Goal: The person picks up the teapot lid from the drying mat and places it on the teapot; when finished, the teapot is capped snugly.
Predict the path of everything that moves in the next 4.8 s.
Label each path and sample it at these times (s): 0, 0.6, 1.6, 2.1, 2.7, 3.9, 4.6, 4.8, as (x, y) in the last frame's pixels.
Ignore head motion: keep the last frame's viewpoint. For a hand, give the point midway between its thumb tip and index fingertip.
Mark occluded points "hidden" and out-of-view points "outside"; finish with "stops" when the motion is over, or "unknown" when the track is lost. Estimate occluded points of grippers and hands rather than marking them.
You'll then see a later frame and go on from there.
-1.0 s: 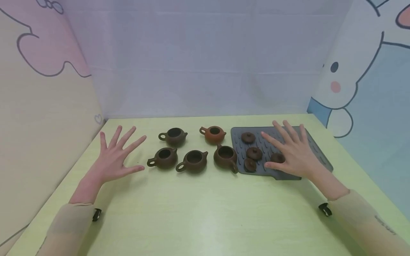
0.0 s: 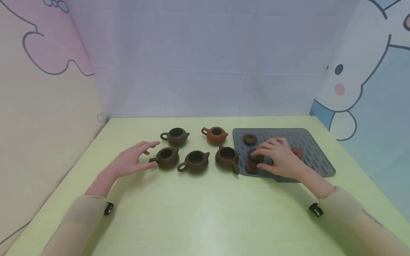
dark brown teapot lid: (252, 166) (252, 166) (252, 166) (255, 157) (241, 152) (196, 148) (170, 149) (166, 150)
right hand: (254, 162) (253, 166) (253, 164) (256, 157) (243, 151) (196, 147) (172, 147) (167, 148)

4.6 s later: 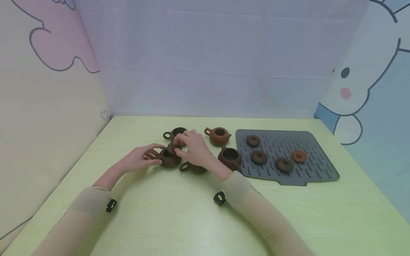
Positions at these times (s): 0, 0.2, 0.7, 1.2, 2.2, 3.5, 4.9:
left hand: (163, 155) (162, 155) (162, 155) (162, 155) (161, 155) (163, 151) (189, 157)
right hand: (174, 147) (170, 148) (169, 150) (167, 151) (167, 151) (190, 149) (256, 146)

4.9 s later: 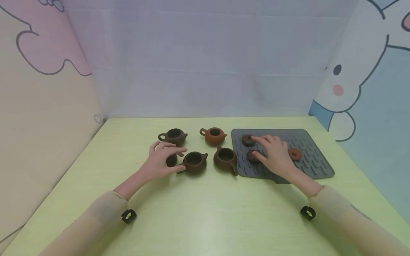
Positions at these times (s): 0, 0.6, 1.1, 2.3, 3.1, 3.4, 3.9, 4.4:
dark brown teapot lid: (254, 156) (254, 156) (254, 156) (246, 143) (213, 148) (205, 150) (197, 154) (194, 156)
right hand: (252, 146) (256, 153) (255, 153) (247, 142) (215, 145) (206, 148) (197, 151) (194, 153)

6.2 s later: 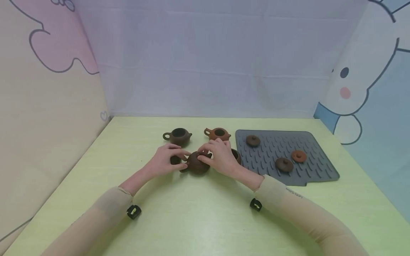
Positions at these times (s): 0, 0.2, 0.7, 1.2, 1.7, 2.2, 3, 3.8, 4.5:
dark brown teapot lid: (284, 165) (284, 165) (284, 165) (284, 165) (284, 165) (284, 165) (283, 165) (276, 159) (260, 155)
right hand: (197, 156) (197, 156) (211, 155) (234, 152) (252, 150) (269, 153) (285, 162) (276, 157) (261, 153)

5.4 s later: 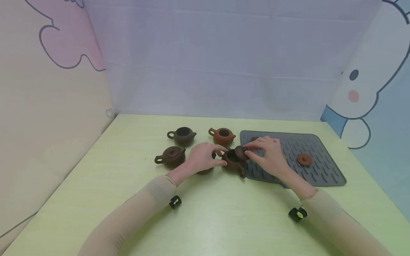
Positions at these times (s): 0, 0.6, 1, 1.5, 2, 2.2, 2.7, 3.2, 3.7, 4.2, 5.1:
dark brown teapot lid: (243, 152) (236, 153) (234, 155) stops
left hand: (226, 158) (226, 157) (226, 158) (226, 157) (226, 157) (226, 157) (218, 154) (192, 141) (170, 131) (171, 131) (176, 135)
right hand: (244, 150) (237, 151) (235, 152) (234, 153) stops

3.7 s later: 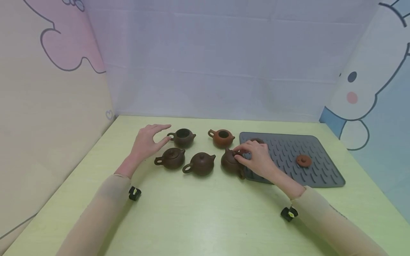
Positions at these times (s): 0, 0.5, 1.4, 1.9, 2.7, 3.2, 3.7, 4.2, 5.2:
dark brown teapot lid: (256, 142) (256, 142) (256, 142) (256, 142) (256, 142) (256, 143) (256, 143) (254, 138) (217, 121)
right hand: (234, 155) (233, 155) (233, 156) (235, 153) (253, 139) (257, 139) (258, 140) (254, 134) (216, 118)

